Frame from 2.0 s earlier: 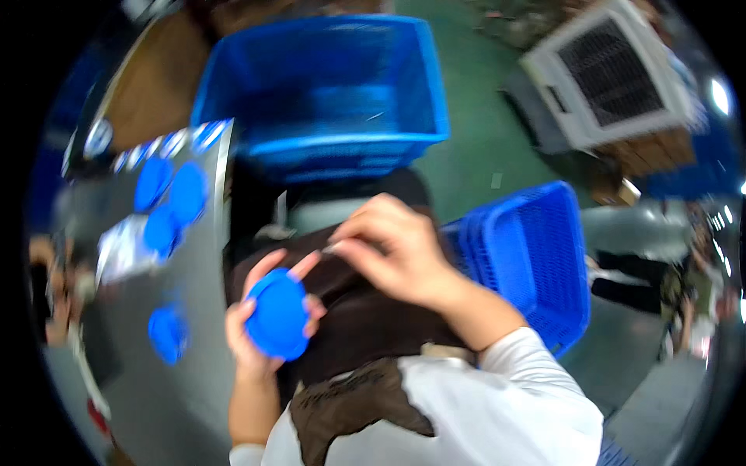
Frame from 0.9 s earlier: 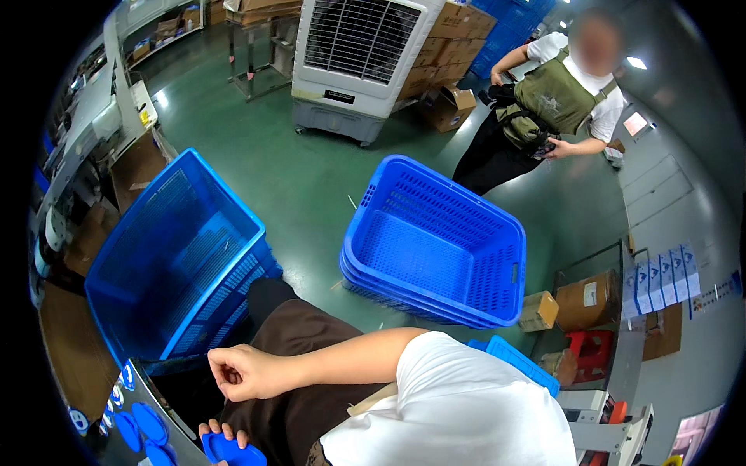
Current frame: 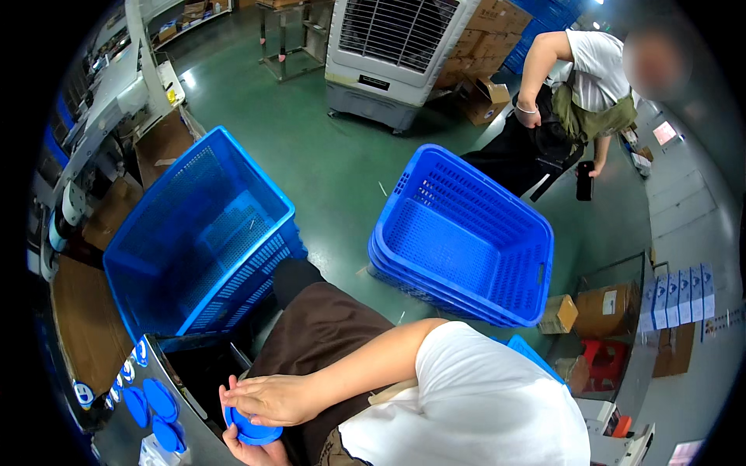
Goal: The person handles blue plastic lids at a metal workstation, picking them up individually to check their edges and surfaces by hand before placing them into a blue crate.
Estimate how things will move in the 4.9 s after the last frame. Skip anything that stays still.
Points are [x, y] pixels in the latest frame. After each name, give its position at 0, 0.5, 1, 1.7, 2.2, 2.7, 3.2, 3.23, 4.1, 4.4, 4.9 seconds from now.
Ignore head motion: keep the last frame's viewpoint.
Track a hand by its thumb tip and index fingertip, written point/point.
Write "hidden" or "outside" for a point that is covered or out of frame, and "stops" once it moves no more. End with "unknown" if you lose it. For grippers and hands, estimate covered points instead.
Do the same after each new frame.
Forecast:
blue plastic lid: [253, 426] [238, 424] [229, 423] [227, 421] [221, 437] [207, 456] outside outside outside outside outside
small metal trimming blade: hidden hidden hidden hidden hidden hidden [224, 363] [227, 361] [241, 356] [243, 358] [248, 360]
left hand: [227, 427]/[220, 385] [211, 423]/[203, 395] [196, 427]/[200, 399] [198, 427]/[199, 398] [189, 437]/[198, 411] [200, 430]/[195, 391] [211, 465]/[202, 456] outside outside outside [200, 454]/[163, 455]
right hand: [255, 426]/[233, 407] [271, 433]/[239, 418] [276, 463]/[251, 454] [254, 460]/[247, 450] [279, 453]/[268, 449] [239, 450]/[230, 441] [219, 362]/[216, 358] [222, 360]/[219, 355] [238, 353]/[237, 354] [241, 355]/[240, 356] [246, 357]/[245, 356]

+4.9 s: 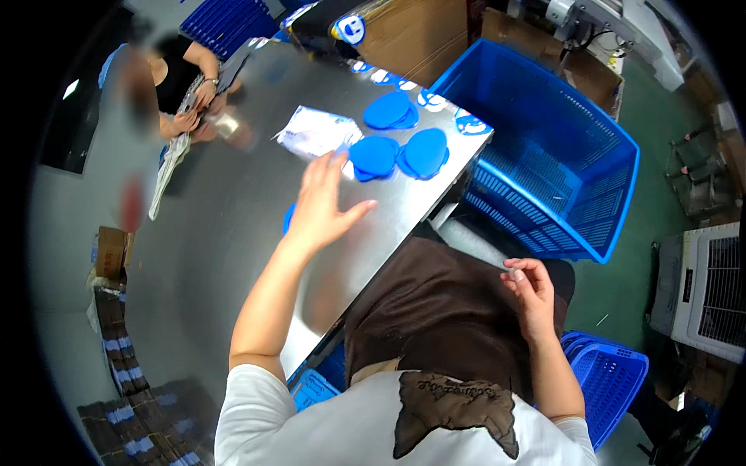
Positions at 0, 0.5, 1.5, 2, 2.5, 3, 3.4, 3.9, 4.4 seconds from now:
pile of blue plastic lids: [423, 154] [447, 152] [414, 175] [410, 190] [421, 196] hidden hidden hidden hidden
pile of blue plastic lids: [373, 157] [373, 157] [386, 140] [305, 117] [407, 175] [403, 169] stops
left hand: [369, 205]/[346, 151] [453, 176]/[447, 122] [352, 123]/[372, 126] [262, 118]/[294, 108] [394, 170]/[397, 132] [463, 235]/[469, 231] [479, 246]/[484, 249] [464, 247]/[471, 254] [432, 251]/[442, 264]
right hand: [517, 271]/[515, 267] [536, 300]/[520, 268] [401, 189]/[439, 137] [416, 189]/[451, 141] [419, 248]/[467, 149] [436, 300]/[497, 219] [437, 311]/[495, 243] [442, 323]/[480, 231] [477, 286]/[481, 253]

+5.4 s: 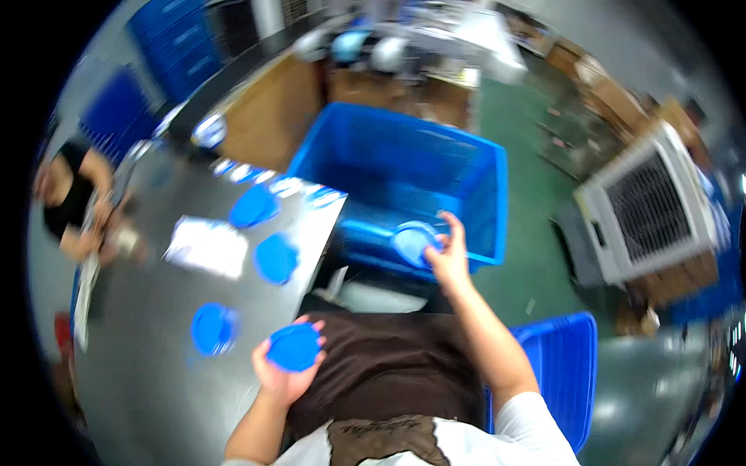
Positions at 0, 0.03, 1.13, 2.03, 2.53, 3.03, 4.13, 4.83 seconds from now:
small metal trimming blade: hidden hidden [296, 284] [371, 328] [392, 304] [357, 357] stops
blue plastic lid: [416, 243] [405, 237] [306, 223] stops
blue plastic lid: [294, 347] [290, 347] [334, 347] [367, 364] [365, 374] [370, 385] [361, 384] [363, 385]
left hand: [262, 337]/[304, 317] [258, 337]/[302, 319] [288, 330]/[360, 313] [369, 373]/[390, 345] [365, 379]/[397, 354] [377, 380]/[397, 373] [338, 330]/[392, 363] [344, 326]/[392, 370]
right hand: [428, 248]/[446, 212] [418, 243]/[434, 206] [319, 335]/[298, 280] [387, 321]/[385, 313] [401, 312]/[401, 304] [373, 358]/[374, 346] stops

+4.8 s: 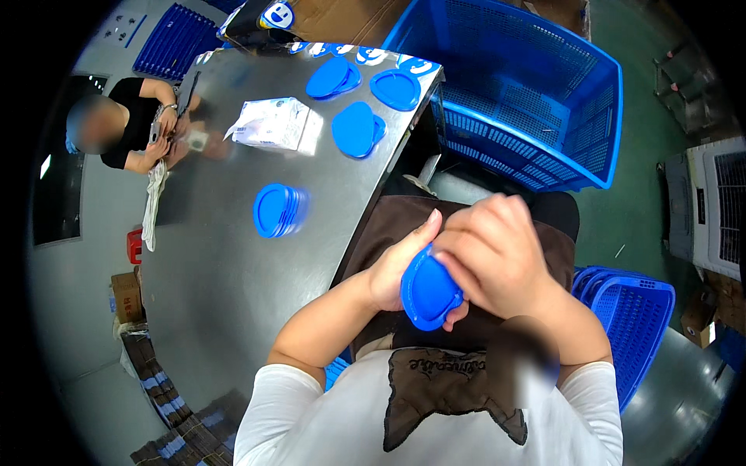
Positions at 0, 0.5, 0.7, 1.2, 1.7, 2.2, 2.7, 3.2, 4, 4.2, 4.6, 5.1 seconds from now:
small metal trimming blade: [431, 249] [463, 226] [458, 232] [444, 249] [421, 259] [445, 249] [409, 275] [456, 250] [440, 263] [456, 253] [445, 261] [463, 233]
blue plastic lid: [431, 288] [429, 278] [431, 283] [428, 281] [431, 276] [421, 262] [428, 260] [403, 241] [399, 237] [396, 238] [398, 238] [408, 239]
left hand: [424, 210]/[471, 276] [422, 206]/[468, 265] [426, 208]/[473, 267] [427, 213]/[470, 263] [424, 209]/[469, 247] [412, 201]/[459, 228] [413, 204]/[459, 216] [369, 197]/[428, 198] [352, 202]/[409, 189] [348, 205]/[403, 190] [350, 203]/[407, 187] [363, 208]/[415, 183]
right hand: [456, 255]/[455, 239] [472, 243]/[473, 228] [460, 248]/[459, 230] [460, 258]/[463, 245] [447, 264]/[451, 251] [452, 263]/[458, 250] [427, 280]/[430, 270] [454, 263]/[463, 258] [450, 270]/[458, 262] [468, 256]/[477, 250] [447, 273]/[454, 264] [462, 242]/[469, 231]

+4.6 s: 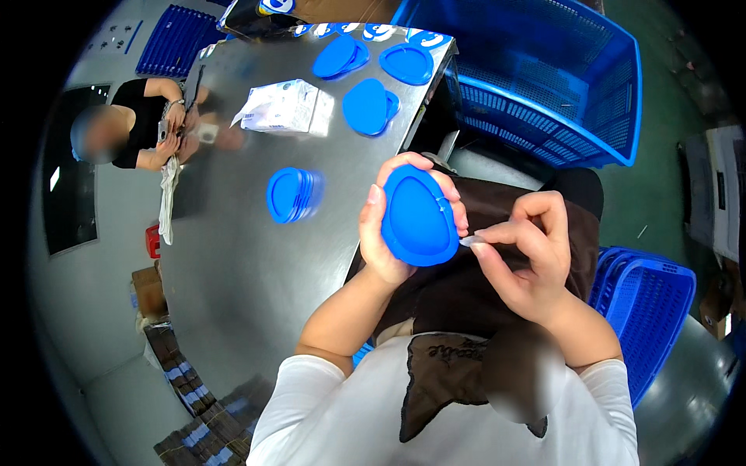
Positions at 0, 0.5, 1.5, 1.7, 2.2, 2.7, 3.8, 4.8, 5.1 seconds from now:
small metal trimming blade: [469, 241] [488, 211] [456, 195] [450, 240] [453, 191] [451, 190] [480, 233] [493, 236] [496, 239]
blue plastic lid: [418, 217] [429, 218] [444, 213] [437, 205] [447, 206] stops
left hand: [365, 181]/[426, 162] [378, 186]/[434, 157] [412, 186]/[445, 158] [407, 176]/[436, 153] [433, 191]/[445, 154] [421, 185]/[438, 152] [380, 175]/[430, 128] [392, 159]/[442, 131] [393, 159]/[443, 132]
right hand: [472, 255]/[479, 245] [487, 221]/[494, 209] [465, 201]/[471, 190] [463, 234]/[472, 224] [461, 203]/[473, 198] [458, 199]/[471, 194] [490, 241]/[498, 229] [492, 244]/[503, 233] [500, 244]/[508, 235]

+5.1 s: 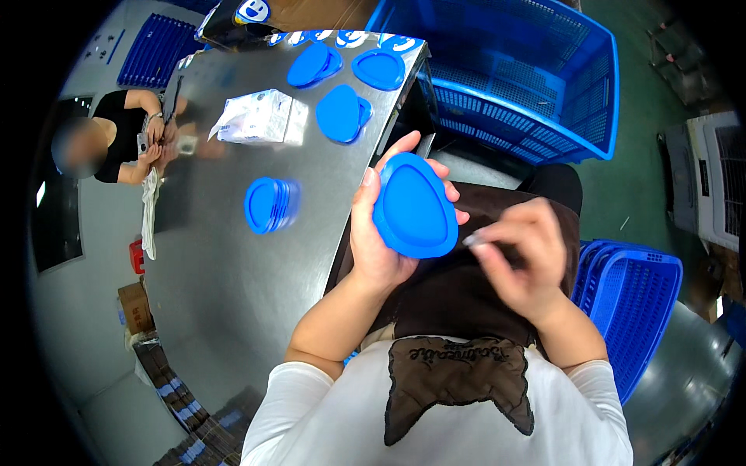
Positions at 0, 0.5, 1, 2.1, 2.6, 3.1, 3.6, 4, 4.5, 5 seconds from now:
small metal trimming blade: [471, 240] [474, 250] [451, 229] [467, 176] [452, 186] [444, 190] [443, 193] [469, 239] [455, 293] [415, 280]
blue plastic lid: [415, 206] [420, 214] [432, 228] [436, 239] [435, 240] [433, 241] [433, 241] [429, 224] [419, 207] [425, 201]
left hand: [363, 165]/[413, 136] [369, 165]/[426, 141] [360, 166]/[457, 156] [411, 178]/[471, 185] [412, 180]/[465, 187] [408, 182]/[463, 189] [409, 183]/[461, 189] [382, 167]/[444, 167] [368, 163]/[427, 150] [363, 165]/[438, 146]
right hand: [475, 245]/[482, 235] [481, 255]/[489, 243] [457, 235]/[465, 219] [469, 184]/[475, 174] [466, 191]/[472, 179] [466, 192]/[470, 183] [464, 195]/[471, 183] [471, 238]/[478, 225] [455, 294]/[461, 286] [418, 283]/[424, 271]

